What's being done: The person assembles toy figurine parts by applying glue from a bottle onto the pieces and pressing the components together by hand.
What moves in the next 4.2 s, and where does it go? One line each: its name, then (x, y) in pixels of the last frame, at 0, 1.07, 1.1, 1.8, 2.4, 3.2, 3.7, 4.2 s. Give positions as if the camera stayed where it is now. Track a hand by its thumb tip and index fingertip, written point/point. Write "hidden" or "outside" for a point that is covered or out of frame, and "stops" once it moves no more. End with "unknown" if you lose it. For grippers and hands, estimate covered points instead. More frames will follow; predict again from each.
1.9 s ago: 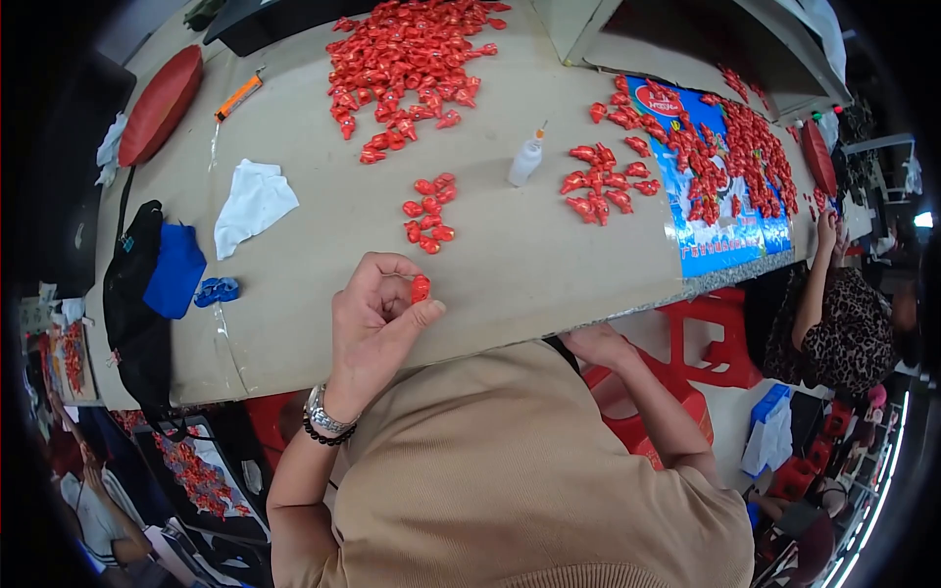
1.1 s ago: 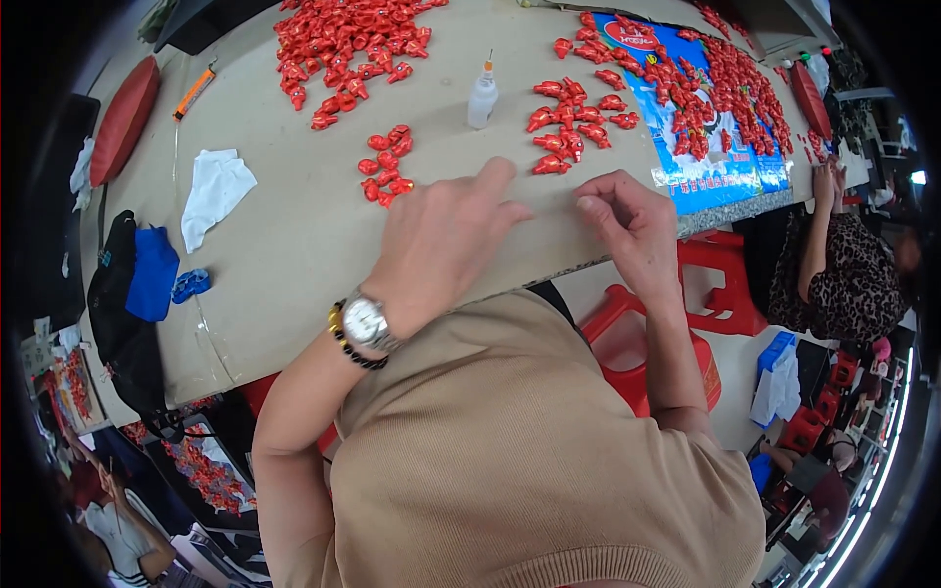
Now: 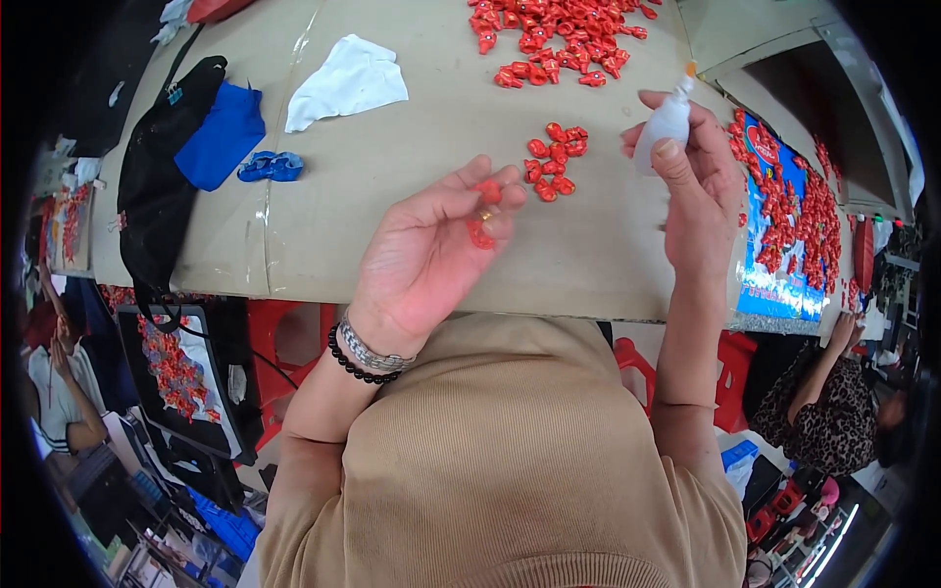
small glue bottle with orange nozzle: (665, 129) (654, 182) (651, 184) (612, 196) (610, 194) (618, 199) (628, 194) (628, 198)
red figurine body piece: (488, 193) (497, 166) (497, 167) (503, 170) stops
left hand: (468, 175)/(493, 163) (463, 152)/(506, 161) (463, 153)/(508, 161) (467, 152)/(514, 165) (470, 156)/(514, 169) (472, 155)/(517, 163) (476, 158)/(511, 159) (478, 161)/(510, 157)
right hand: (651, 136)/(648, 101) (654, 192)/(674, 158) (650, 194)/(673, 163) (589, 200)/(620, 170) (587, 199)/(620, 169) (585, 212)/(626, 184) (598, 200)/(638, 161) (607, 197)/(639, 173)

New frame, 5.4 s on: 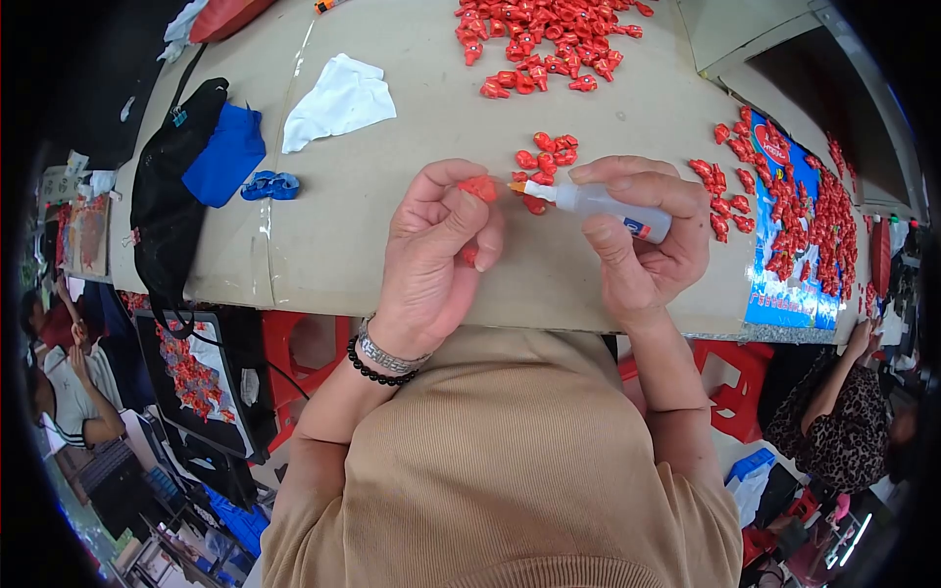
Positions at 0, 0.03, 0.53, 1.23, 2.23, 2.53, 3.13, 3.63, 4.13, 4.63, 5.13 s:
small glue bottle with orange nozzle: (609, 210) (609, 210) (617, 208) (615, 210) (619, 199) (617, 189) (616, 190) (610, 191) (613, 194) stops
red figurine body piece: (478, 188) (478, 188) (478, 182) (473, 181) (475, 182) (477, 182) (490, 192) (495, 195) (496, 196) (492, 194) (484, 188)
red figurine body piece: (469, 253) (469, 253) (468, 250) (466, 252) (469, 257) (473, 259) (480, 263) (484, 264) (484, 264) (482, 263) (476, 260)
left hand: (476, 193)/(482, 172) (476, 192)/(481, 173) (465, 183)/(481, 166) (461, 183)/(470, 163) (466, 188)/(471, 170) (466, 188)/(473, 174) (474, 195)/(493, 178) (479, 197)/(500, 177) (480, 199)/(502, 177) (477, 198)/(495, 178) (471, 194)/(486, 174)
right hand: (591, 212)/(621, 186) (591, 213)/(620, 186) (599, 212)/(631, 185) (599, 211)/(628, 186) (606, 203)/(636, 174) (619, 190)/(638, 158) (615, 192)/(638, 162) (604, 191)/(629, 161) (608, 196)/(636, 167) (613, 196)/(640, 165) (617, 196)/(644, 167)

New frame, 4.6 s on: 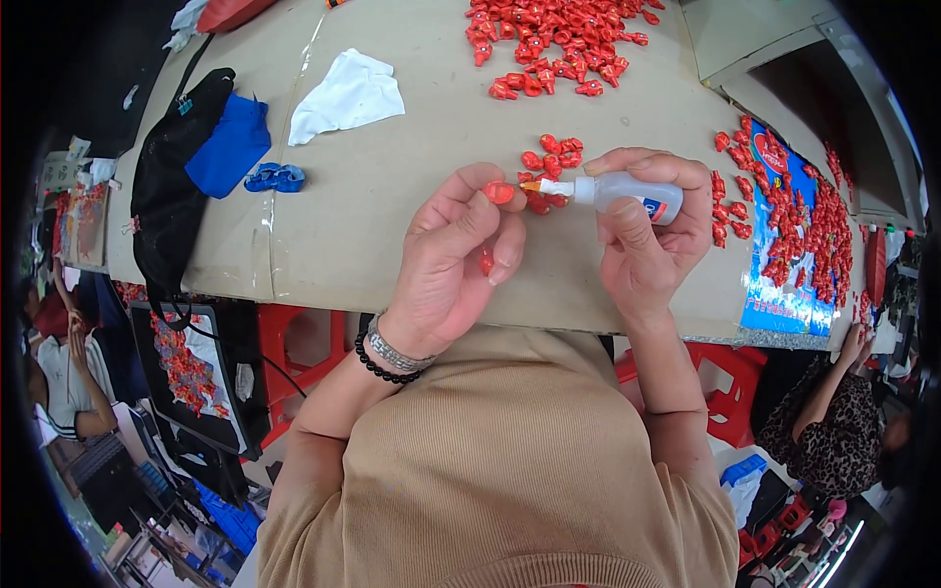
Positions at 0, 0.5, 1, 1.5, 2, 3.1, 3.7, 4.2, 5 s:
small glue bottle with orange nozzle: (623, 194) (625, 197) (613, 199) (617, 195) (687, 155) (646, 157) (597, 213) (614, 228) (592, 249)
red figurine body piece: (498, 193) (491, 186) (488, 184) (484, 181) (462, 179) (472, 215) (490, 222) (498, 234) (503, 252)
red figurine body piece: (487, 260) (481, 257) (479, 257) (476, 255) (458, 254) (455, 285) (466, 290) (469, 299) hidden
red figurine head piece: (570, 144) (570, 144) (570, 144) (570, 144) (570, 144) (603, 147) (527, 223) (534, 231) (518, 258)
left hand: (484, 196)/(502, 177) (478, 192)/(493, 172) (477, 189)/(486, 167) (474, 189)/(482, 167) (451, 185)/(464, 173) (453, 214)/(476, 204) (469, 221)/(492, 211) (482, 232)/(500, 219) (502, 253)/(504, 247)
right hand: (618, 197)/(645, 169) (622, 198)/(648, 171) (609, 201)/(635, 172) (609, 196)/(635, 167) (664, 162)/(694, 129) (610, 154)/(613, 134) (540, 219)/(536, 195) (547, 223)/(548, 203) (515, 257)/(533, 236)

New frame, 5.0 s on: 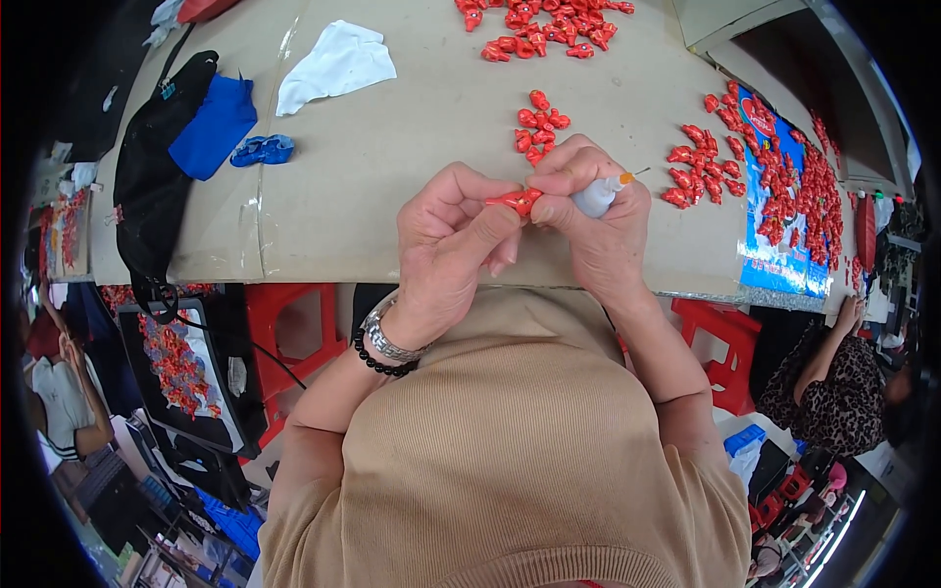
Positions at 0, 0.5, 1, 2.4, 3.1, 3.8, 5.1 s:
small glue bottle with orange nozzle: (598, 196) (612, 195) (616, 217) (735, 162) (656, 156) (619, 147) (594, 158)
red figurine body piece: (509, 203) (521, 192) (525, 188) (676, 127) hidden hidden hidden
red figurine body piece: hidden hidden hidden (482, 198) (494, 151) (477, 144) (480, 150)
red figurine head piece: (529, 200) (542, 190) (549, 199) (693, 129) hidden hidden hidden
left hand: (508, 202)/(509, 198) (526, 199)/(523, 189) (525, 194)/(525, 173) (480, 161)/(479, 108) (468, 152)/(491, 121) (443, 133)/(486, 150) (445, 137)/(488, 155)
right hand: (521, 208)/(538, 185) (529, 206)/(552, 182) (543, 213)/(568, 180) (695, 143)/(698, 137) (640, 168)/(649, 120) (610, 158)/(635, 121) (581, 168)/(598, 137)

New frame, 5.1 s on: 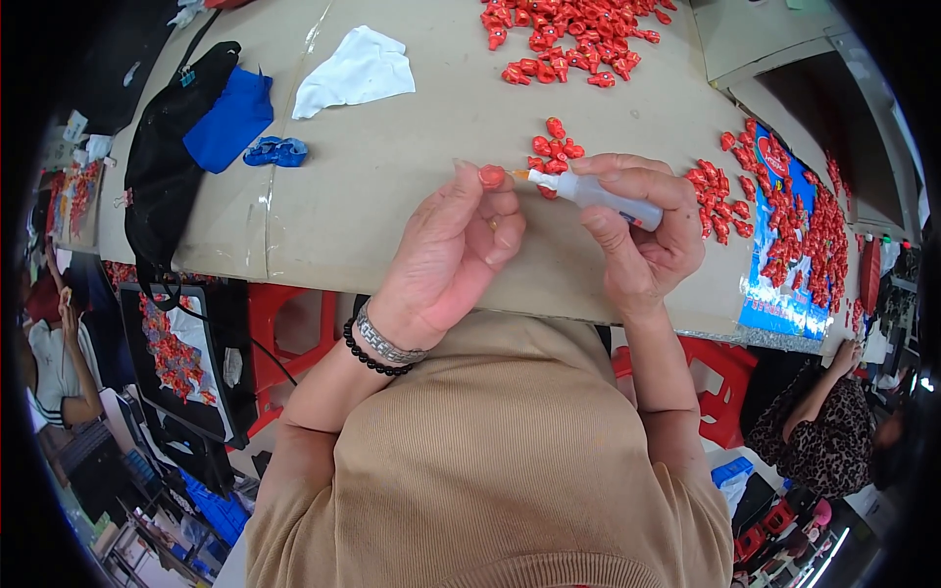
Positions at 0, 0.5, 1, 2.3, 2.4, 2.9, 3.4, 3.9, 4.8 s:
small glue bottle with orange nozzle: (604, 197) (610, 199) (614, 203) (622, 203) (629, 199) (621, 187) stops
left hand: (459, 160)/(500, 182) (463, 166)/(499, 182) (468, 165)/(494, 173) (481, 168)/(481, 150) (474, 163)/(486, 151) (448, 154)/(502, 190) (442, 156)/(498, 197) unknown
right hand: (590, 205)/(611, 176) (593, 207)/(617, 180) (596, 208)/(618, 182) (598, 218)/(633, 189) (607, 215)/(644, 187) (618, 191)/(639, 164) (611, 190)/(631, 163) (609, 198)/(631, 171) (613, 196)/(635, 171)

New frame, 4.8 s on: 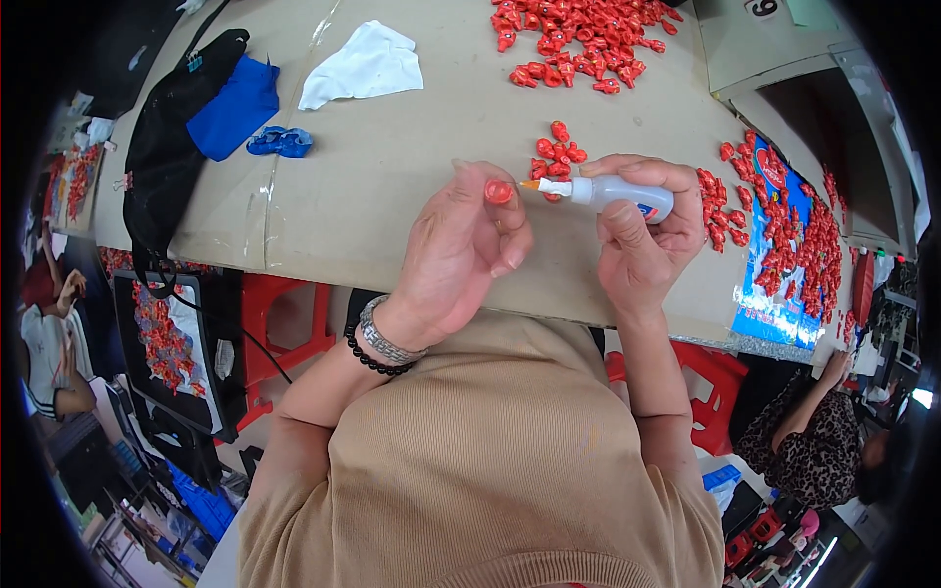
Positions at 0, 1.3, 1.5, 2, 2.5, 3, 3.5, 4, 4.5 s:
small glue bottle with orange nozzle: (617, 196) (610, 198) (623, 196) (663, 156) (657, 173) (641, 147) (611, 149) (628, 168) (624, 177)
red figurine body piece: (498, 193) (495, 183) (488, 177) (482, 181) (475, 183) (472, 180) (488, 180) (512, 187) (519, 192)
red figurine head piece: (576, 154) (576, 154) (576, 154) (576, 154) (576, 154) (576, 154) (583, 150) (568, 180) (558, 186)
left hand: (455, 158)/(508, 198) (451, 152)/(503, 189) (447, 150)/(498, 189) (449, 162)/(494, 189) (443, 165)/(487, 190) (434, 162)/(479, 189) (454, 169)/(490, 183) (486, 179)/(511, 192) (498, 183)/(516, 191)
right hand: (613, 199)/(635, 175) (606, 203)/(628, 177) (617, 197)/(639, 172) (649, 163)/(662, 125) (615, 174)/(646, 151) (605, 151)/(608, 142) (586, 161)/(597, 144) (573, 171)/(573, 163) (565, 174)/(563, 172)

